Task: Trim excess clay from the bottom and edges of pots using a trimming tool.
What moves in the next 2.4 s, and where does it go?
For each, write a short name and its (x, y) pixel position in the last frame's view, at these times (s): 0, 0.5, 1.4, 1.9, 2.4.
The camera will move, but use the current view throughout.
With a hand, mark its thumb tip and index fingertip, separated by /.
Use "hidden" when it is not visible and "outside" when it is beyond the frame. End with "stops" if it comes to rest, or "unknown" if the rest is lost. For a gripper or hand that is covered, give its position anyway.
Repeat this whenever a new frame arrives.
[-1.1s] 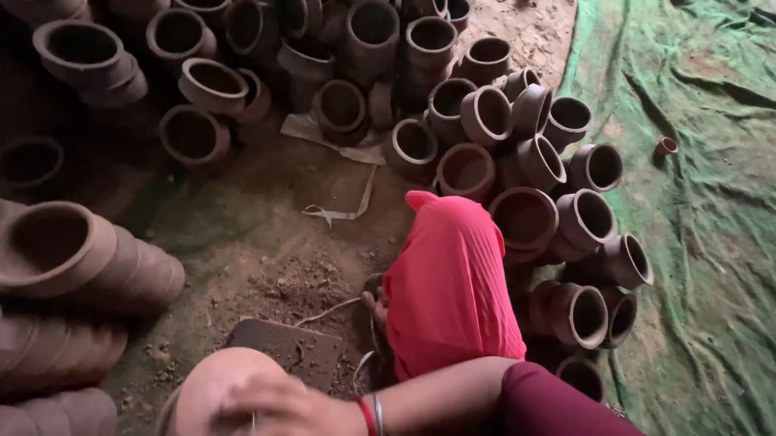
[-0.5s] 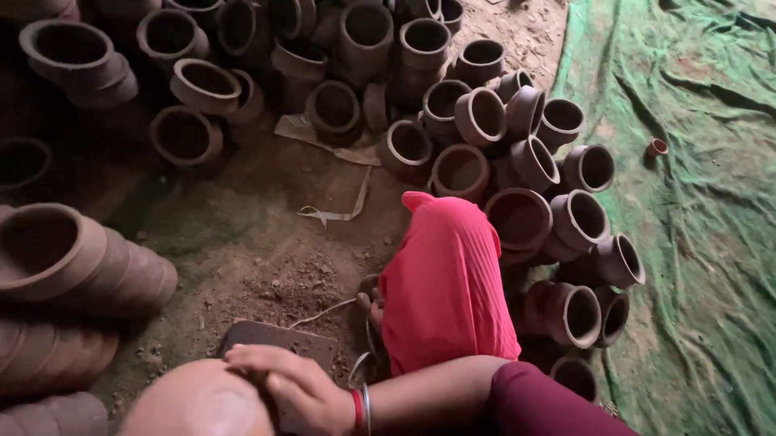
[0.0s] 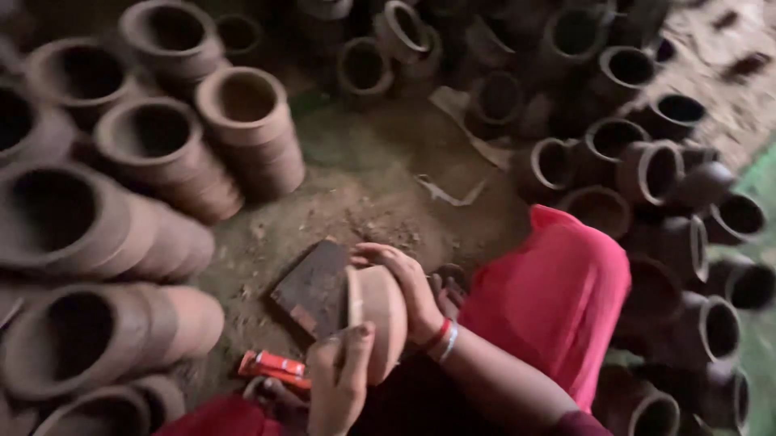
light brown clay pot: (373, 322) (352, 303) hidden hidden hidden
metal ring trimming tool: hidden hidden (500, 191) (445, 196) (436, 200)
left hand: (352, 328)/(359, 354) (317, 306)/(341, 315) unknown
right hand: (382, 263)/(358, 255) (370, 299)/(338, 300) (571, 212)/(552, 203) (456, 179)/(438, 176) (444, 177)/(426, 174)

